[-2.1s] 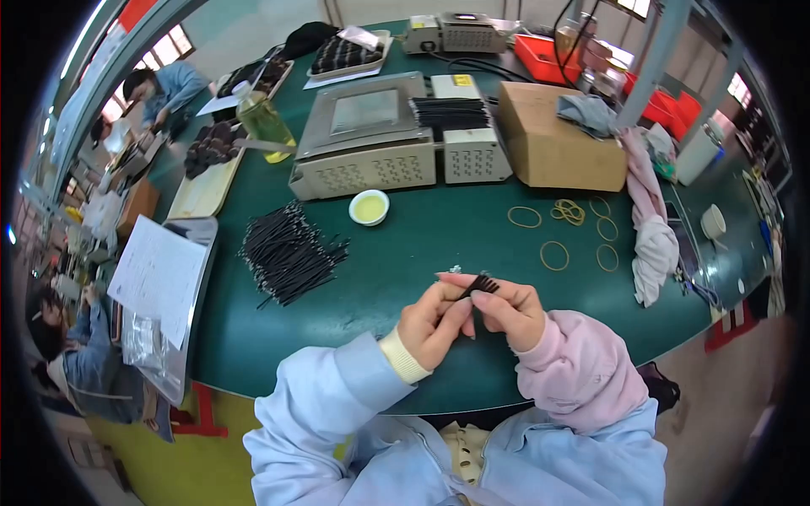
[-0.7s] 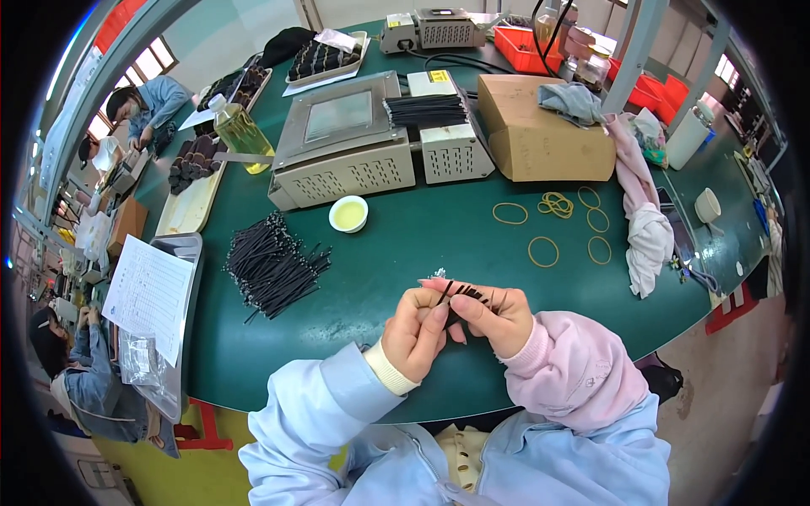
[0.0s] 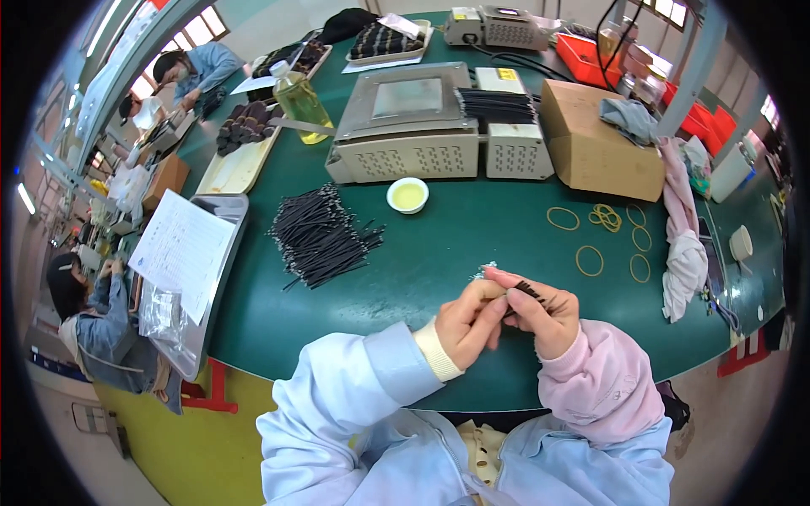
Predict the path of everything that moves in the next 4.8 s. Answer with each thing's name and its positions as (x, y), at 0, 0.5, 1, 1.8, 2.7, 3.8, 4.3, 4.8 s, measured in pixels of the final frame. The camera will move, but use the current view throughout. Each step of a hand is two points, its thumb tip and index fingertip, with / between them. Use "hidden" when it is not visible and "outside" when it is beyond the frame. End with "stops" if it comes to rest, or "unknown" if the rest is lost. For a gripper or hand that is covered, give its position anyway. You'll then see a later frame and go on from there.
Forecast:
bunch of black cords with metal tips: (524, 293) (525, 291) (510, 284) hidden (407, 197) (389, 111) (400, 135) (330, 246)
metal tweezers: (554, 306) (558, 305) (544, 300) hidden (577, 299) (571, 307) (595, 306) (590, 291)
left hand: (496, 305)/(505, 299) (499, 302)/(509, 291) (495, 288)/(499, 280) (478, 300)/(482, 287) (395, 187)/(392, 189) (383, 97)/(381, 102) (389, 129)/(389, 127) (318, 254)/(319, 235)
right hand: (512, 292)/(498, 268) (512, 291)/(498, 273) (495, 297)/(493, 255) (509, 327)/(523, 280) (554, 292)/(527, 278) (544, 305)/(519, 293) (559, 316)/(536, 326) (561, 287)/(536, 297)

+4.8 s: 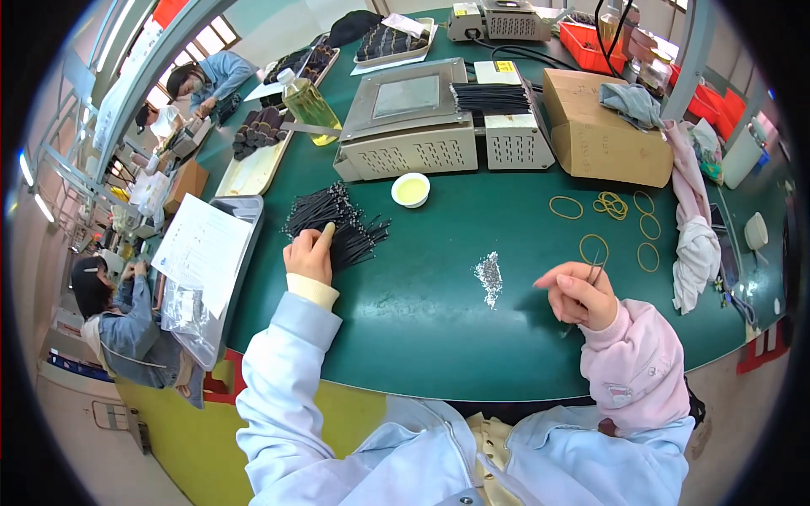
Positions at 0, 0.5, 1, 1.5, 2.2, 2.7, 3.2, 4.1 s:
bunch of black cords with metal tips: hidden (488, 104) (487, 100) (468, 357) (513, 299) (493, 303) (485, 308) (456, 334)
metal tweezers: (590, 281) (562, 309) (528, 340) (490, 370) (552, 305) (536, 314) (524, 319) (521, 314)
left hand: (331, 251)/(331, 233) (419, 291)/(434, 269) (426, 302)/(445, 281) (464, 366)/(474, 299) (490, 326)/(492, 308) (492, 322)/(509, 320) (490, 317)/(504, 309) (458, 331)/(471, 309)
right hand: (559, 277)/(535, 287) (494, 116)/(493, 102) (502, 109)/(494, 95) (460, 368)/(446, 347) (504, 306)/(492, 283) (505, 301)/(491, 266) (493, 325)/(476, 289) (529, 324)/(529, 310)

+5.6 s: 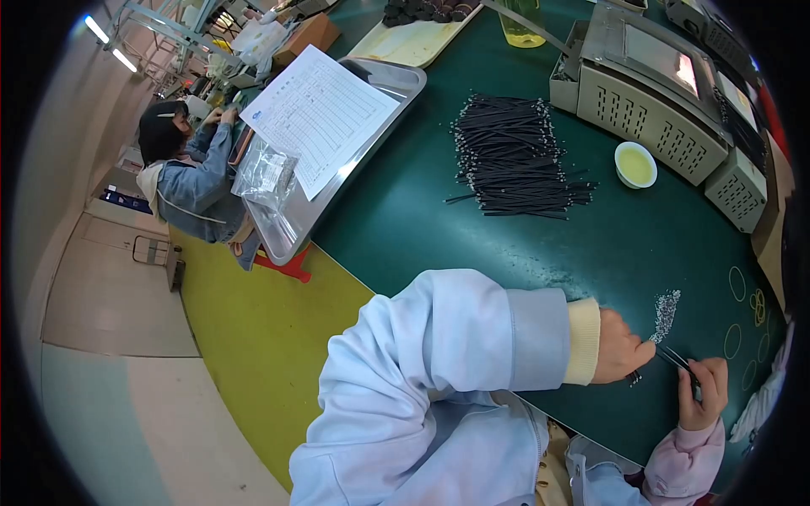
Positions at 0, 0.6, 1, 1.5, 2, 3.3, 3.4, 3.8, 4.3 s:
bunch of black cords with metal tips: (632, 376) (621, 370) (607, 364) (604, 363) (600, 363) (603, 357) (601, 356) (604, 358) (597, 361)
metal tweezers: (680, 362) (668, 367) (657, 363) (660, 364) (648, 366) (653, 368) (655, 369) (650, 367) (649, 363)
left hand: (623, 361)/(623, 351) (614, 366)/(620, 348) (598, 356)/(632, 345) (615, 351)/(633, 345) (610, 350)/(629, 341) (609, 342)/(630, 341) stops
right hand: (685, 375)/(693, 366) (676, 377)/(684, 369) (660, 376)/(674, 365) (662, 376)/(674, 372) (649, 377)/(659, 377) (655, 379)/(667, 374) (655, 378)/(667, 377) (652, 376)/(662, 376) (651, 372)/(660, 372)

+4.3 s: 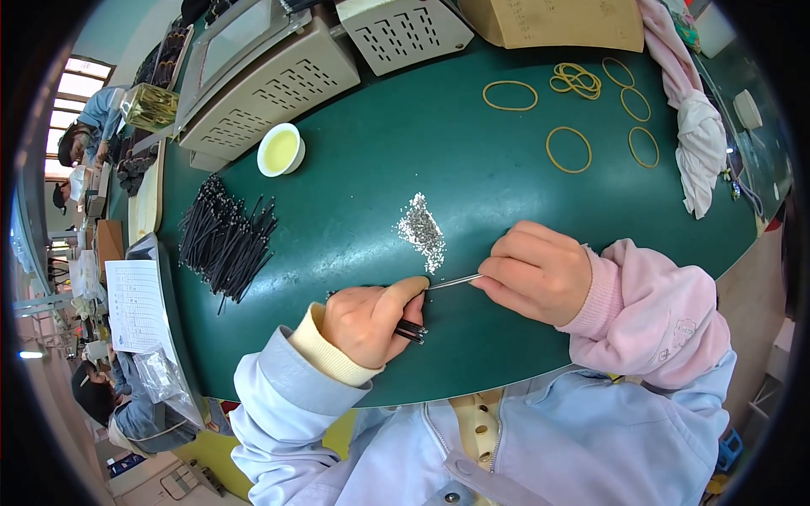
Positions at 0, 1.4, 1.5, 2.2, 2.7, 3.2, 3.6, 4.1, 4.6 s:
bunch of black cords with metal tips: (406, 329) (405, 324) (406, 326) (403, 323) (407, 323) (407, 326) (403, 325) (406, 308) (405, 317)
metal tweezers: (468, 280) (468, 278) (468, 278) (480, 269) (467, 276) (466, 275) (464, 274) (462, 282) (486, 264)
right hand: (483, 283)/(492, 275) (484, 283)/(493, 276) (484, 283)/(493, 276) (497, 275)/(505, 264) (489, 279)/(492, 269) (483, 279)/(487, 271) (479, 282)/(488, 273) (478, 291)/(486, 278) (503, 269)/(511, 261)

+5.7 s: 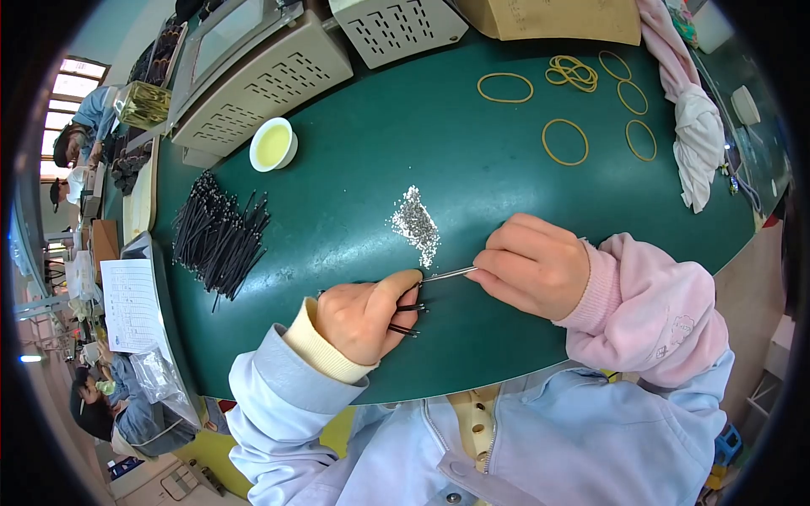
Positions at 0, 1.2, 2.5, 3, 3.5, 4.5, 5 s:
bunch of black cords with metal tips: (401, 318) (400, 321) (402, 323) (401, 323) (400, 318) (416, 298) (413, 291)
metal tweezers: (463, 271) (461, 270) (462, 272) (462, 272) (450, 281) (446, 283) (468, 278)
right hand: (483, 275)/(485, 264) (481, 275)/(485, 265) (479, 279)/(487, 271) (480, 276)/(487, 269) (467, 291)/(467, 274) (464, 289)/(464, 278) (487, 276)/(492, 268)

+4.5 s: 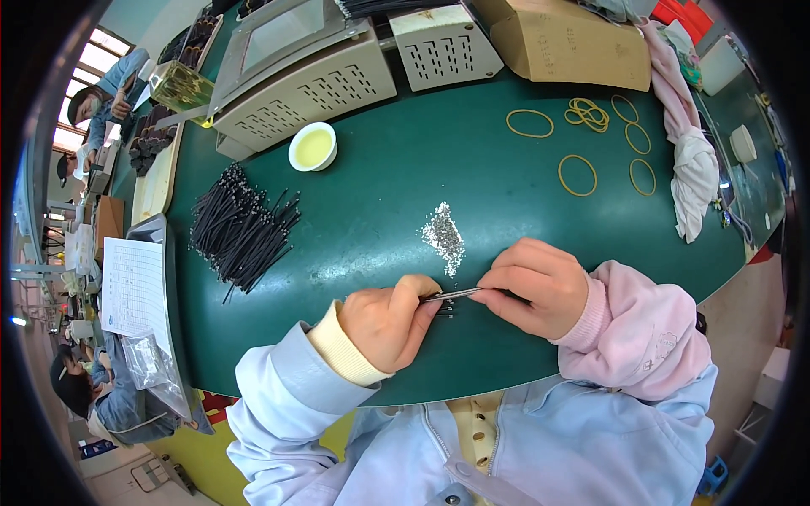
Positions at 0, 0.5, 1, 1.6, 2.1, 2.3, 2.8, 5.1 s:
metal tweezers: (467, 292) (486, 290) (495, 278) (480, 287) (478, 284) (489, 281) (487, 282) (480, 286)
right hand: (482, 299)/(485, 287) (502, 289)/(509, 281) (511, 284)/(518, 276) (494, 292)/(503, 286) (492, 290)/(501, 284) (501, 287)/(506, 276) (501, 288)/(510, 281) (494, 292)/(503, 285)

